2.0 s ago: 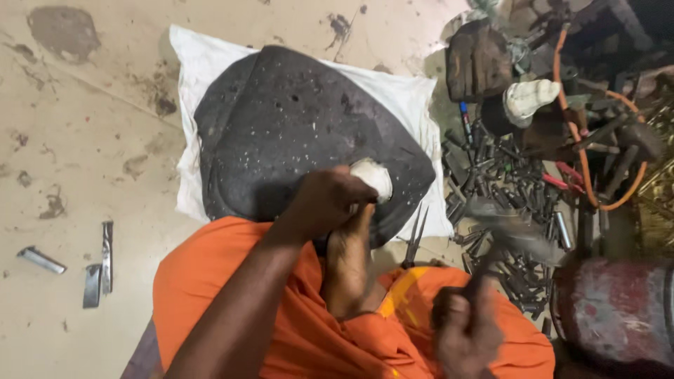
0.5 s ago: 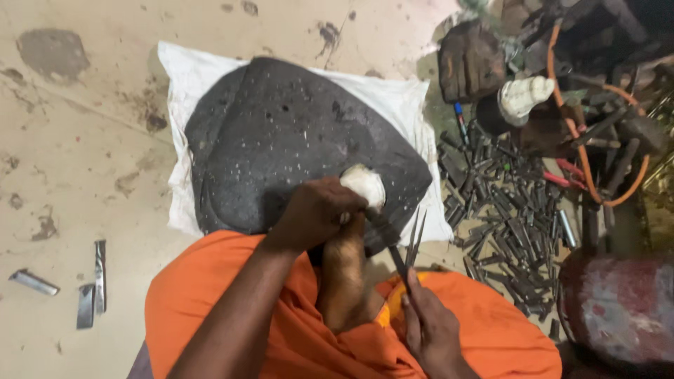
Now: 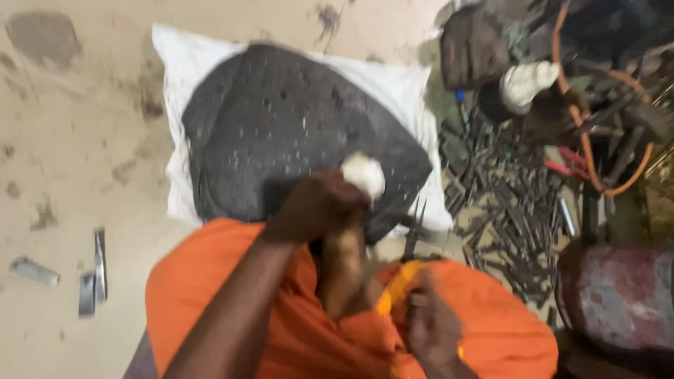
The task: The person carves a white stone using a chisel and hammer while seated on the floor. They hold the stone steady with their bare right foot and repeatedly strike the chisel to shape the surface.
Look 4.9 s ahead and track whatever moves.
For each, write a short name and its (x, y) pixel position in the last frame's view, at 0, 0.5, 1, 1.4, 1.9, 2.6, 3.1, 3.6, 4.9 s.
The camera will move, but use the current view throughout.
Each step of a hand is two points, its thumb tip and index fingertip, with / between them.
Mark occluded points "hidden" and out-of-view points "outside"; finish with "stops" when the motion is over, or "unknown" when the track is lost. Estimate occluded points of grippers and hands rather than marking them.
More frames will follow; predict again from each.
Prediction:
white carved stone: (362, 177) (362, 177) (362, 177) (362, 177) (362, 177) (362, 177) (362, 177) (362, 177) (349, 188)
dark metal hammer: (419, 282) (444, 247) (411, 234) (452, 217) (421, 169) (421, 161) (460, 223) (441, 252) (352, 133)
small steel chisel: (353, 184) (347, 171) (355, 184) (347, 179) (341, 174) (343, 174) (361, 185) (367, 196) (319, 159)
left hand: (360, 207)/(364, 206) (342, 178)/(349, 171) (346, 193)/(356, 181) (343, 185)/(349, 173) (338, 177)/(341, 169) (339, 178)/(347, 171) (348, 193)/(359, 181) (358, 203)/(368, 196) (323, 165)/(324, 165)
right hand: (419, 298)/(425, 273) (438, 283)/(450, 258) (423, 281)/(432, 249) (442, 268)/(451, 233) (451, 235)/(451, 185) (454, 234)/(445, 204) (450, 269)/(451, 251) (434, 292)/(438, 264) (370, 163)/(374, 156)

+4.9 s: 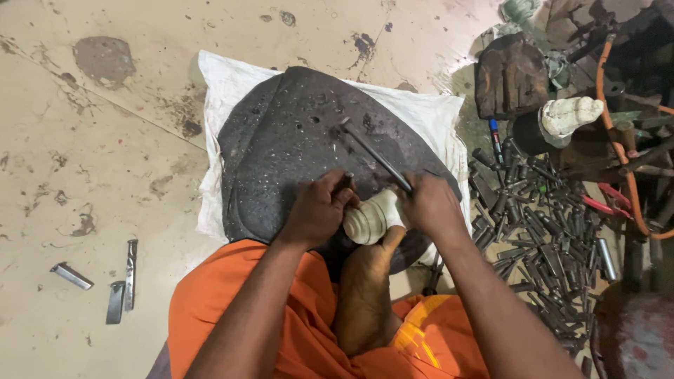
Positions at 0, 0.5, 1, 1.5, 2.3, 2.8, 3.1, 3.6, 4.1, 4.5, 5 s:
dark metal hammer: (379, 158) (366, 153) (433, 199) (457, 106) (529, 55) (559, 55) (445, 157) (425, 233) (501, 271) (439, 265) (431, 282)
small steel chisel: (345, 183) (346, 184) (365, 188) (366, 187) (366, 183) (366, 187) (367, 193) (365, 210) (379, 216) (381, 223) (385, 227)
left hand: (349, 190)/(350, 190) (348, 193)/(348, 186) (363, 199)/(367, 199) (363, 195)/(365, 194) (365, 194)/(367, 188) (365, 197)/(364, 194) (366, 197)/(364, 199) (369, 217)/(369, 205) (374, 225)/(376, 215) (377, 224)/(382, 218) (380, 233)/(386, 223)
right hand: (396, 189)/(401, 182) (383, 179)/(394, 163) (466, 246)/(465, 201) (473, 217)/(466, 169) (530, 155)/(522, 92) (547, 166)/(556, 93) (507, 232)/(498, 180) (480, 298)/(483, 254) (479, 322)/(488, 287) (463, 330)/(471, 302) (449, 333)/(461, 311)

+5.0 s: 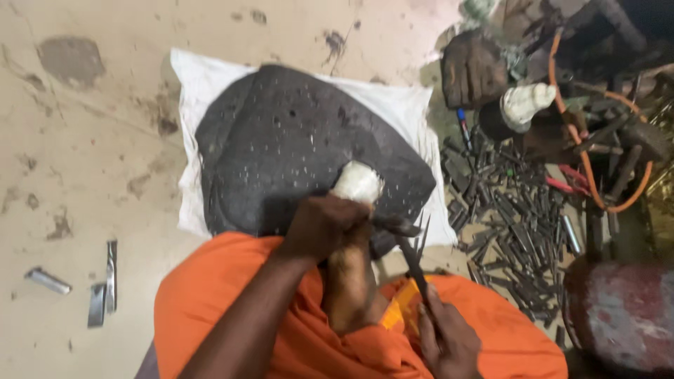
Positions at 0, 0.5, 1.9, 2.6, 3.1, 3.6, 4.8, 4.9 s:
dark metal hammer: (413, 265) (478, 255) (433, 135) (401, 180) (487, 154) (432, 219) (421, 216) (466, 214)
small steel chisel: (365, 214) (331, 179) (326, 165) (351, 178) (358, 183) (366, 194) stops
left hand: (362, 220)/(366, 211) (333, 198)/(332, 186) (338, 172)/(335, 166) (357, 182)/(355, 177) (358, 185)/(355, 186) (361, 197)/(361, 193) stops
right hand: (433, 311)/(443, 289) (436, 267)/(445, 246) (429, 174)/(425, 168) (460, 226)/(444, 181) (482, 233)/(484, 194) (477, 272)/(477, 239) (459, 274)/(464, 235) (469, 273)/(480, 237)

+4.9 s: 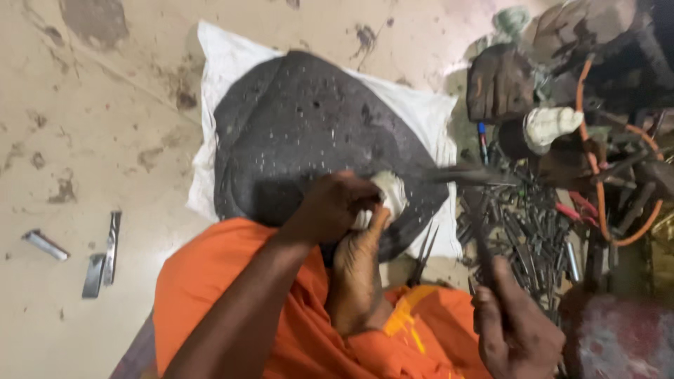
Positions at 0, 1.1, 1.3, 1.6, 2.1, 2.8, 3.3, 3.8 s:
white carved stone: (384, 197) (373, 204) (375, 208) (373, 203) (379, 202) stops
dark metal hammer: (481, 232) (394, 155) (390, 156) (387, 147) (437, 174) (425, 193) (486, 204) (433, 229)
small steel chisel: (375, 198) (347, 176) (346, 182) (339, 169) (364, 175) (367, 182) (368, 188) (369, 196)
left hand: (371, 202)/(378, 194) (354, 181)/(349, 179) (354, 188)/(346, 187) (346, 175)/(342, 175) (361, 187)/(364, 182) (365, 186)/(369, 184) (365, 192)/(366, 191) (368, 204)/(372, 192)
right hand: (476, 291)/(493, 257) (396, 189)/(399, 179) (393, 187)/(394, 179) (388, 183)/(392, 171) (458, 228)/(456, 196) (478, 257)/(474, 205) (465, 279)/(466, 231) (464, 300)/(467, 258)

